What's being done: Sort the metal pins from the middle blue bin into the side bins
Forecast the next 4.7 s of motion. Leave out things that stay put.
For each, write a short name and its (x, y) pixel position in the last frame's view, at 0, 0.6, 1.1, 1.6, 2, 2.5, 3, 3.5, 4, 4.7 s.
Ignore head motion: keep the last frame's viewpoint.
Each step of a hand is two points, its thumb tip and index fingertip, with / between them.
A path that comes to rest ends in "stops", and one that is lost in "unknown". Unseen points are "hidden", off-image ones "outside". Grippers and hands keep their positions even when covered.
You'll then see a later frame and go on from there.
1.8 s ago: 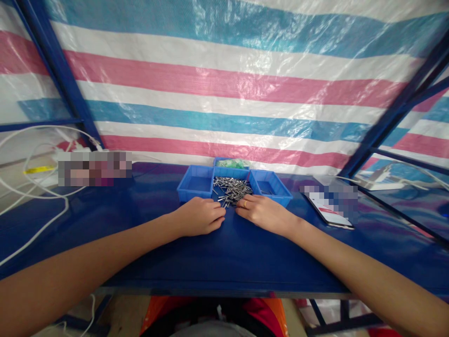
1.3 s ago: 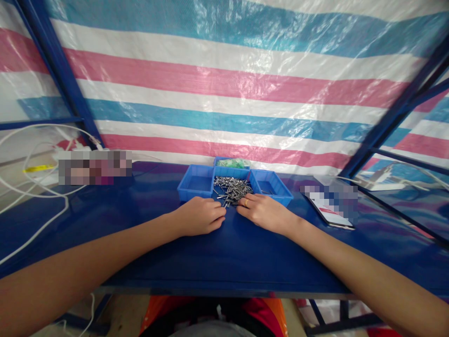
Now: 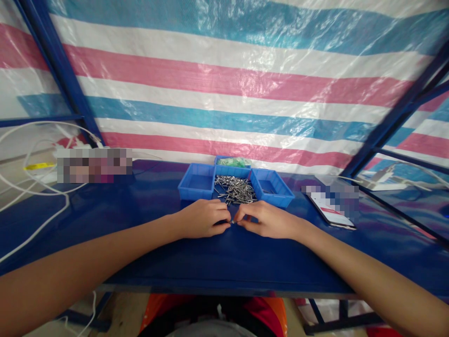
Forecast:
left hand: (228, 225)/(227, 224) (223, 221)/(222, 223) (223, 220)/(222, 221) (224, 221)/(222, 221) (224, 219)/(222, 221) (228, 214)/(223, 216) (230, 222)/(226, 218) (233, 224)/(235, 222) (228, 225)/(225, 225) (224, 218)/(219, 220)

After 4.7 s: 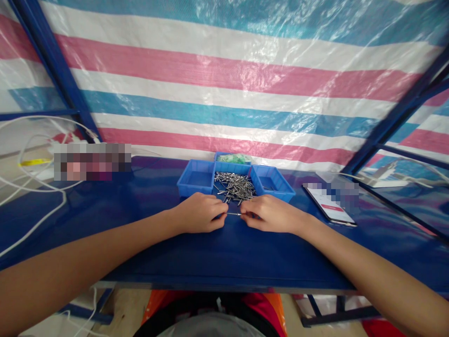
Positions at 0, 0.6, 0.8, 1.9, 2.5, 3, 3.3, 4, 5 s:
left hand: (224, 215)/(219, 217) (227, 219)/(220, 219) (227, 219)/(220, 220) (235, 219)/(235, 216) (231, 225)/(232, 225) (233, 222)/(230, 221) (230, 219)/(225, 218) (228, 218)/(222, 219) (235, 224)/(235, 223)
right hand: (246, 218)/(247, 221) (244, 222)/(246, 225) (242, 222)/(244, 225) (237, 225)/(239, 228) (237, 230)/(238, 227) (242, 224)/(241, 226) (245, 222)/(245, 224) (246, 220)/(245, 223) (240, 223)/(240, 226)

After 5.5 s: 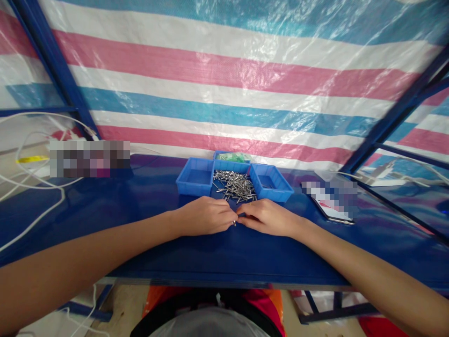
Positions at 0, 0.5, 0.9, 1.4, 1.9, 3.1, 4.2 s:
silver metal pin: (234, 223) (235, 215) (234, 213) (238, 219) (231, 218) (235, 213) (237, 215)
left hand: (233, 223)/(229, 223) (228, 216)/(222, 216) (225, 214)/(221, 216) (233, 221)/(233, 220) (229, 217)/(231, 217) (228, 214)/(224, 214) (231, 216)/(225, 216)

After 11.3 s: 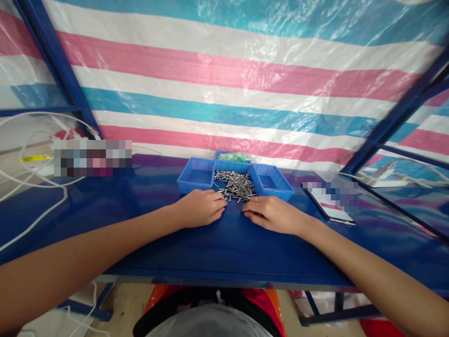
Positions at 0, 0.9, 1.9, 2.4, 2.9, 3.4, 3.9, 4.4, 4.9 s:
left hand: (223, 209)/(224, 207) (223, 209)/(224, 207) (230, 212)/(229, 212) (228, 211)/(226, 214) (231, 219)/(227, 216) (235, 222)/(240, 220) (231, 221)/(227, 220) (233, 220)/(229, 219) (227, 217)/(221, 218)
right hand: (247, 215)/(242, 215) (247, 215)/(241, 215) (246, 215)/(239, 212) (243, 221)/(238, 222) (243, 217)/(239, 222) (242, 219)/(240, 225) (242, 222)/(238, 219) (240, 222)/(238, 223) (244, 216)/(244, 220)

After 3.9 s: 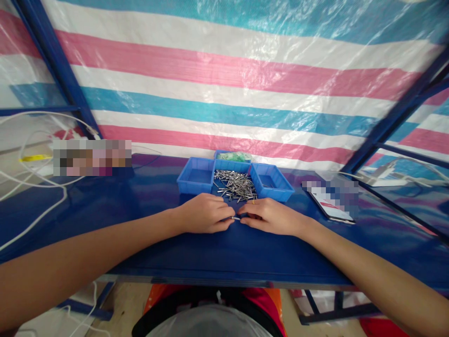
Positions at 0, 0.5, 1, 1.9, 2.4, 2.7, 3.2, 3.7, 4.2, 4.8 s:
left hand: (232, 220)/(227, 219) (233, 220)/(229, 218) (227, 216)/(221, 218) (228, 214)/(222, 216) (232, 213)/(229, 212) (235, 219)/(234, 215) (232, 221)/(235, 222) (229, 214)/(227, 214) (232, 217)/(229, 214) (229, 214)/(224, 214)

